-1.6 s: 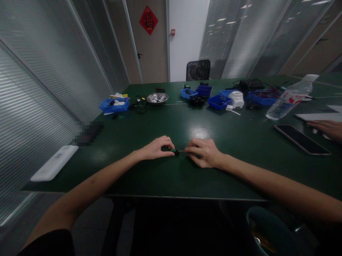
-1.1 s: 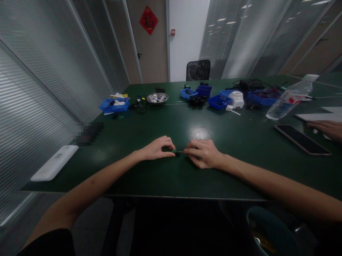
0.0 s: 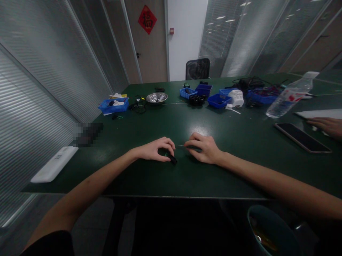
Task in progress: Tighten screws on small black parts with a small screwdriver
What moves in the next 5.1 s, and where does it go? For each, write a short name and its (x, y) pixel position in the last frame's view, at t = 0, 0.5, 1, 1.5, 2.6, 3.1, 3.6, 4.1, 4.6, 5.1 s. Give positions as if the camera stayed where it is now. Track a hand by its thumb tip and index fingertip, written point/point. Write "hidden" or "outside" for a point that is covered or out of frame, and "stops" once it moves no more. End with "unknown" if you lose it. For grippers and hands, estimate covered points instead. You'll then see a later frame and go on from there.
small black plastic part: (169, 156) (160, 141) (160, 142) (162, 149) (113, 124) stops
left hand: (171, 161)/(173, 158) (161, 145)/(163, 142) (161, 145)/(163, 142) (162, 154)/(168, 151) (112, 127)/(110, 124) (109, 127)/(110, 126) unknown

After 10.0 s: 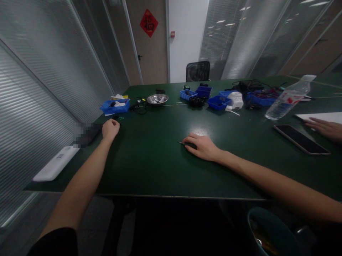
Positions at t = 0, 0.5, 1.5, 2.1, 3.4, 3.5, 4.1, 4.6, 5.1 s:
small black plastic part: (117, 124) (116, 123) (117, 123) (117, 123) (171, 147) stops
left hand: (117, 124)/(117, 124) (119, 124)/(118, 124) (119, 125)/(117, 123) (119, 125)/(117, 122) (172, 150)/(172, 148) (173, 150)/(173, 147) (173, 150)/(175, 148) stops
right hand: (187, 147)/(183, 143) (187, 147)/(183, 143) (187, 147)/(183, 143) (187, 147)/(183, 143) (188, 151)/(185, 148) (188, 151)/(185, 149) (187, 152)/(183, 149) (186, 153)/(181, 149) (184, 151)/(178, 148)

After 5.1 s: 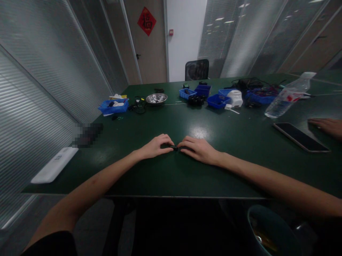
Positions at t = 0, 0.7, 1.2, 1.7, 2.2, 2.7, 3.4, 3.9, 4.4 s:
small black plastic part: (170, 146) (171, 147) (171, 147) (156, 135) (154, 135) (156, 137) (145, 130) (121, 125) (112, 125)
left hand: (173, 151)/(175, 148) (173, 151)/(175, 148) (173, 151)/(175, 148) (159, 138)/(160, 136) (157, 138)/(158, 137) (158, 141)/(160, 139) (147, 134)/(147, 132) (124, 126)/(122, 124) (116, 125)/(113, 124)

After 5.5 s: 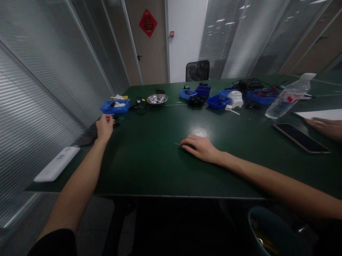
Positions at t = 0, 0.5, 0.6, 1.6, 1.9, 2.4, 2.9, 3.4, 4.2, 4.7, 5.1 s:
left hand: (112, 118)/(112, 117) (113, 121)/(113, 120) (113, 121)/(113, 120) (115, 124)/(114, 123) (115, 125)/(113, 124) (112, 125)/(113, 123) (111, 125)/(113, 123) (114, 125)/(113, 124) (114, 124)/(114, 124) stops

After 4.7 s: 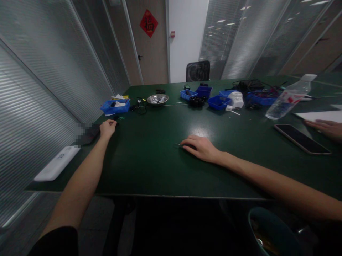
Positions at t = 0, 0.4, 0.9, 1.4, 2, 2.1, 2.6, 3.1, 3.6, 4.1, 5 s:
small black plastic part: (117, 125) (117, 124) (118, 124) (132, 126) (169, 146) (169, 147) (169, 147) (170, 148) (171, 149) (164, 142) (160, 142)
left hand: (116, 123)/(115, 123) (116, 123)/(117, 123) (117, 123)/(117, 123) (135, 127)/(134, 126) (173, 152)/(173, 146) (172, 152)/(173, 146) (173, 152)/(173, 149) (173, 153)/(173, 150) (175, 155)/(176, 151) (168, 146)/(169, 144) (162, 146)/(166, 145)

